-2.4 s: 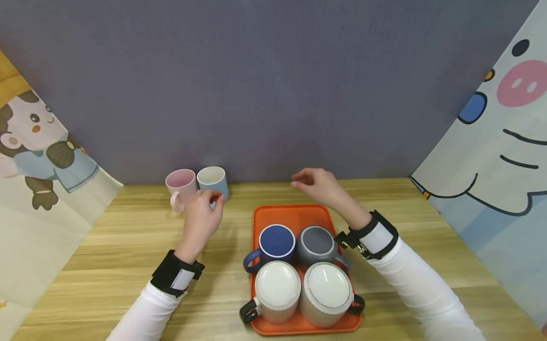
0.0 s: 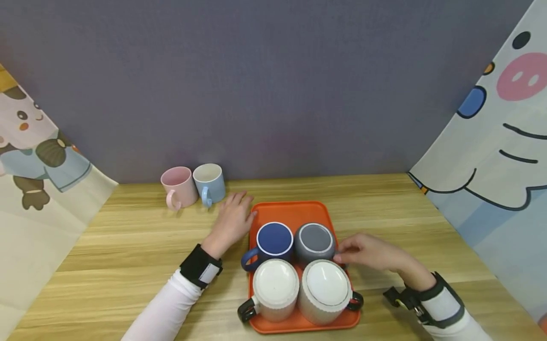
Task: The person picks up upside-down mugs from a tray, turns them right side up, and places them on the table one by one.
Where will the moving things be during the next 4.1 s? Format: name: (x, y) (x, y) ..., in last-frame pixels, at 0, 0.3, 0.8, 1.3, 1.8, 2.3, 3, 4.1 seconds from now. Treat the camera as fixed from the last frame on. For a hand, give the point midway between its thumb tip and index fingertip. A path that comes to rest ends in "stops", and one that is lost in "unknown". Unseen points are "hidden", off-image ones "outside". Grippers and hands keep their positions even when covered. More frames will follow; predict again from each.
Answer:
gray mug with white interior: (315, 244) (315, 244) (314, 244) (315, 242) (315, 218) (313, 191) (302, 177) (288, 159)
left hand: (256, 206) (255, 205) (252, 204) (251, 202) (252, 200) (257, 192) (261, 186) (267, 172)
right hand: (341, 264) (341, 264) (340, 264) (342, 260) (341, 230) (337, 203) (326, 187) (311, 170)

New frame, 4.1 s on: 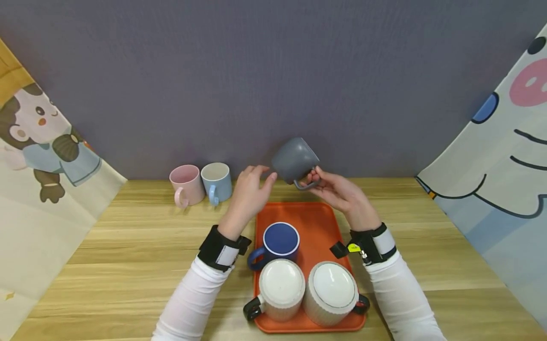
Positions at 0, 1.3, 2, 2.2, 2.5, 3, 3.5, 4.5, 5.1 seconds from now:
gray mug with white interior: (295, 160) (292, 142) (286, 141) (287, 142) (288, 141) (289, 139) (290, 139) (277, 141) (263, 144)
left hand: (274, 172) (282, 168) (285, 166) (285, 166) (283, 163) (283, 162) (283, 162) (271, 161) (261, 163)
right hand: (318, 171) (316, 158) (307, 162) (307, 163) (303, 164) (301, 165) (300, 168) (302, 173) (320, 171)

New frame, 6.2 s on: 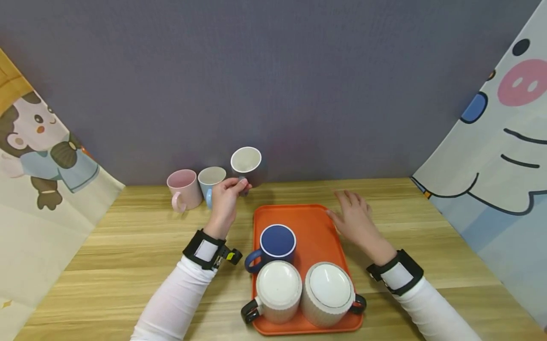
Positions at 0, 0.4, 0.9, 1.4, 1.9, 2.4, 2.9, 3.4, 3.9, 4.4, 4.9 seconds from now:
gray mug with white interior: (249, 167) (247, 172) (244, 176) (243, 179) (243, 181) stops
left hand: (247, 181) (246, 184) (244, 187) (244, 189) (245, 190) (246, 191) (246, 192) (241, 192) (245, 200) (252, 223) (252, 245)
right hand: (335, 203) (346, 208) (361, 210) (370, 211) unknown

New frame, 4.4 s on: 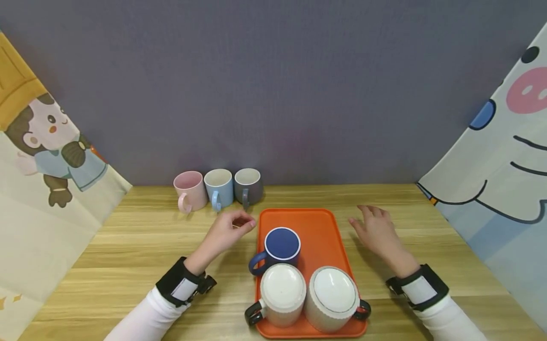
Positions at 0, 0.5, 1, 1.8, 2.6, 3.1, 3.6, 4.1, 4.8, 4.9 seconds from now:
dark blue mug: (282, 248) (282, 248) (282, 248) (282, 248) (280, 242) (273, 223) (276, 206) (274, 195) (285, 175) (287, 173)
left hand: (257, 225) (256, 247) (263, 260) (266, 264) (266, 253) (260, 234) (263, 220) (263, 209) (276, 192) (278, 190)
right hand: (360, 213) (351, 213) (342, 211) (330, 211) (325, 204) (321, 198) (317, 195) (308, 197) (304, 206) (304, 205)

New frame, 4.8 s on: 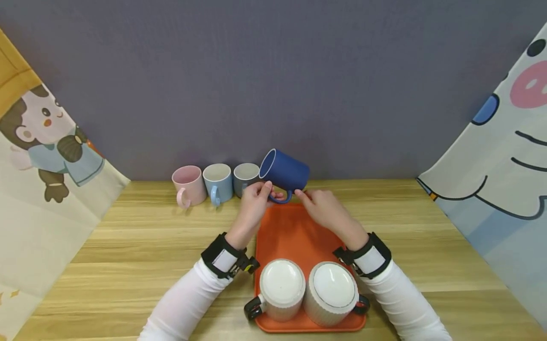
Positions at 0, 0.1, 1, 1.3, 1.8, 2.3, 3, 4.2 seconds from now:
dark blue mug: (285, 170) (286, 169) (293, 153) (295, 151) (298, 150) (296, 150) (297, 148) (302, 154)
left hand: (275, 187) (276, 185) (283, 172) (286, 171) (289, 170) (290, 171) (295, 174) (272, 200)
right hand: (302, 202) (303, 200) (301, 181) (303, 175) (306, 173) (309, 172) (319, 167) (319, 171)

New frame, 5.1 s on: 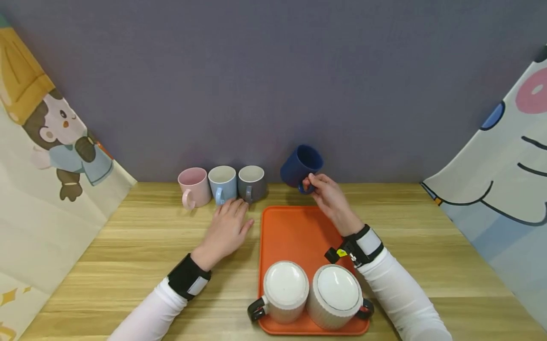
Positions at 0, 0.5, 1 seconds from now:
dark blue mug: (301, 166) (291, 173) (285, 177)
left hand: (251, 213) (236, 213) (222, 213)
right hand: (315, 178) (301, 180) (292, 183)

